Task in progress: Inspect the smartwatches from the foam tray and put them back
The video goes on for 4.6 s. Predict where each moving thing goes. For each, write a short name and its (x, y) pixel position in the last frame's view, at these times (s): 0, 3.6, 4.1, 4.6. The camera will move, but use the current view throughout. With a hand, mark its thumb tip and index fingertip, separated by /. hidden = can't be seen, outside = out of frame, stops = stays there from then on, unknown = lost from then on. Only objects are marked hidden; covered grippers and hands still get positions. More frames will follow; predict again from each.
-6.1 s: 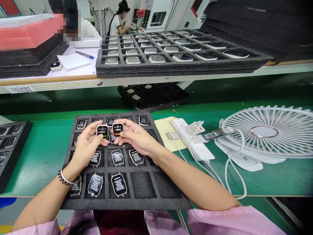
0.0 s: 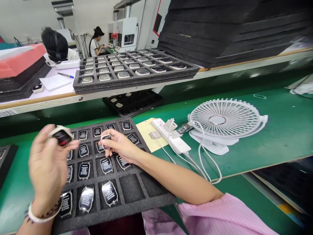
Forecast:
large black foam tray of smartwatches: hidden outside (51, 134) (126, 65)
right hand: (100, 142)/(102, 136) outside unknown

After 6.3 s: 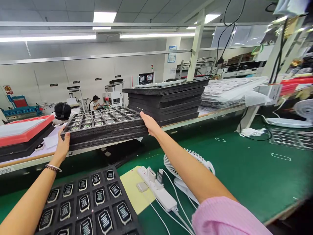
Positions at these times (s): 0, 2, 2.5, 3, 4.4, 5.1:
black foam tray of smartwatches: (86, 208) (86, 208) (86, 230) outside stops
white smartwatch: hidden (60, 201) (60, 201) (60, 201) (61, 198) (77, 191)
white smartwatch: hidden (75, 196) (75, 196) (75, 196) (77, 200) (92, 185)

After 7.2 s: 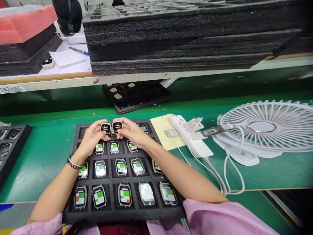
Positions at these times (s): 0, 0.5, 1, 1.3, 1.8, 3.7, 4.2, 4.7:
white smartwatch: (105, 129) hidden (101, 162) (105, 110) (108, 112) hidden hidden (102, 109)
white smartwatch: (117, 127) (117, 133) (179, 190) (126, 107) (127, 109) hidden hidden (183, 89)
right hand: (117, 132)/(114, 122) (119, 144)/(110, 122) (183, 213)/(141, 157) (131, 106)/(123, 96) (132, 100)/(122, 97) unknown

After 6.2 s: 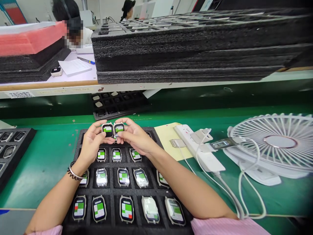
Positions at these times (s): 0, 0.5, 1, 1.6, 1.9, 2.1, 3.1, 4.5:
white smartwatch: (108, 131) (109, 131) (112, 131) (111, 132) (111, 133) (111, 133) (111, 133) (112, 135)
white smartwatch: (119, 129) (120, 130) (124, 131) (124, 132) stops
left hand: (109, 132)/(106, 122) (110, 135)/(108, 123) (114, 140)/(111, 123) (117, 140)/(111, 125) (117, 141)/(111, 125) (116, 141)/(111, 125) (117, 140)/(111, 127) (115, 136)/(112, 129)
right hand: (117, 134)/(117, 123) (120, 136)/(119, 124) (126, 139)/(122, 125) (126, 140)/(121, 126) (126, 141)/(122, 127) (125, 141)/(121, 127) (125, 137)/(121, 127) (123, 139)/(121, 128)

